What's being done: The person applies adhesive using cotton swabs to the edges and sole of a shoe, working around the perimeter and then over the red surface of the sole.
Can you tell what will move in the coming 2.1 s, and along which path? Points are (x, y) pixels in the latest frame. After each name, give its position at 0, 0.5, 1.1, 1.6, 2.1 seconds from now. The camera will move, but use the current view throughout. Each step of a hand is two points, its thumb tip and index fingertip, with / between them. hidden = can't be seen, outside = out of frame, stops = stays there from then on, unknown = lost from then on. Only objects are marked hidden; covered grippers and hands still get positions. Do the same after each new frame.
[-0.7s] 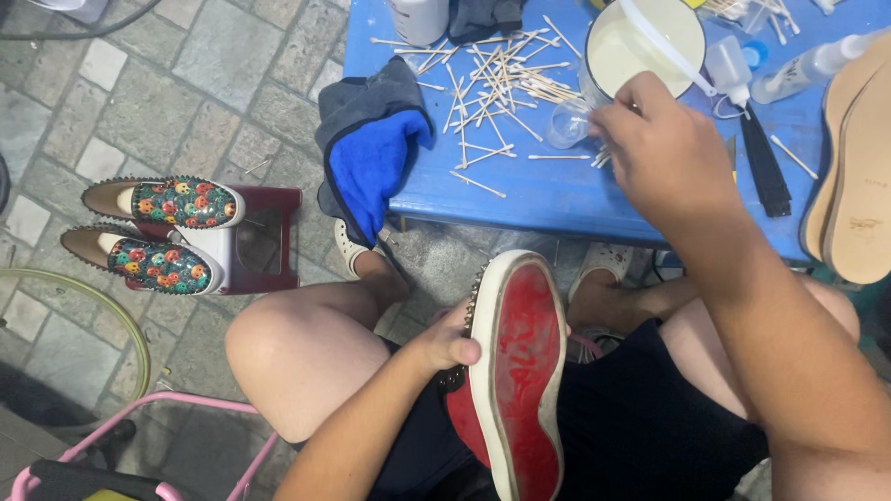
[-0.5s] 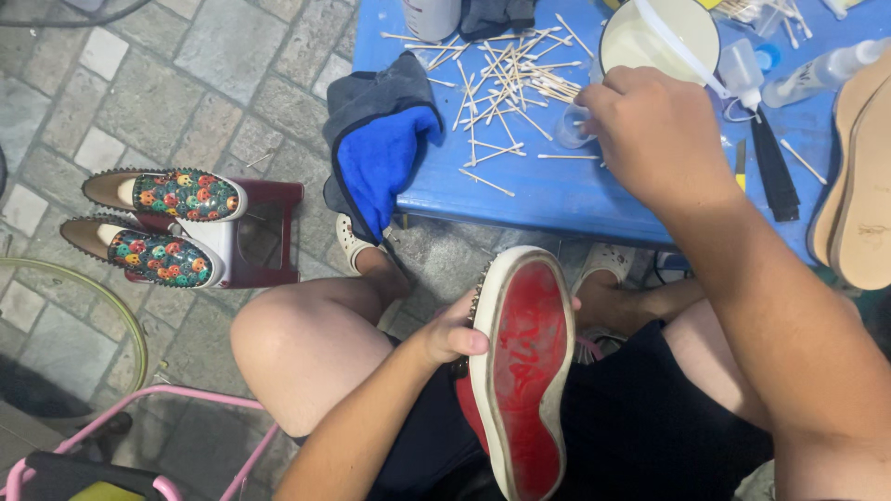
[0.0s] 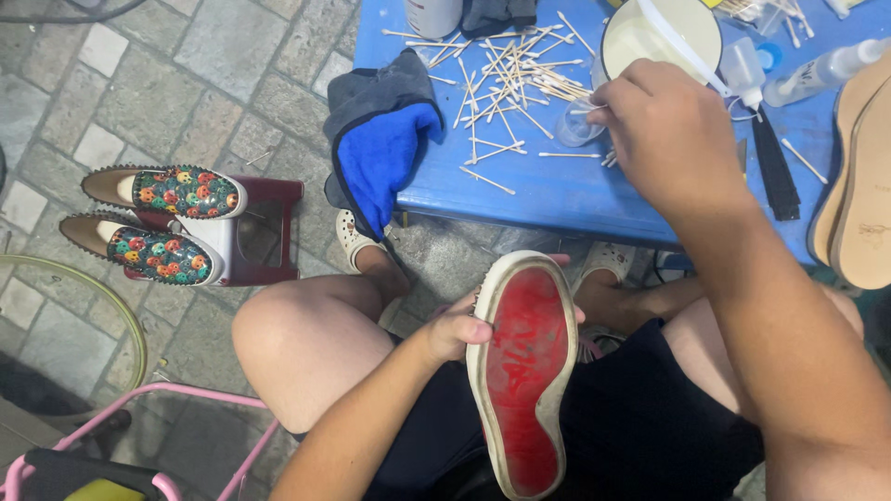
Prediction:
red-soled studded shoe: (523, 373) (491, 365) (500, 363) stops
cotton swab: (590, 110) (586, 222) (566, 291) (579, 302) (583, 317)
left hand: (480, 335)/(563, 260) (452, 304)/(535, 252) (483, 287)/(530, 246) stops
right hand: (590, 113)/(605, 108) (594, 219)/(588, 215) (575, 300)/(572, 282) (576, 308)/(574, 297) (577, 323)/(575, 314)

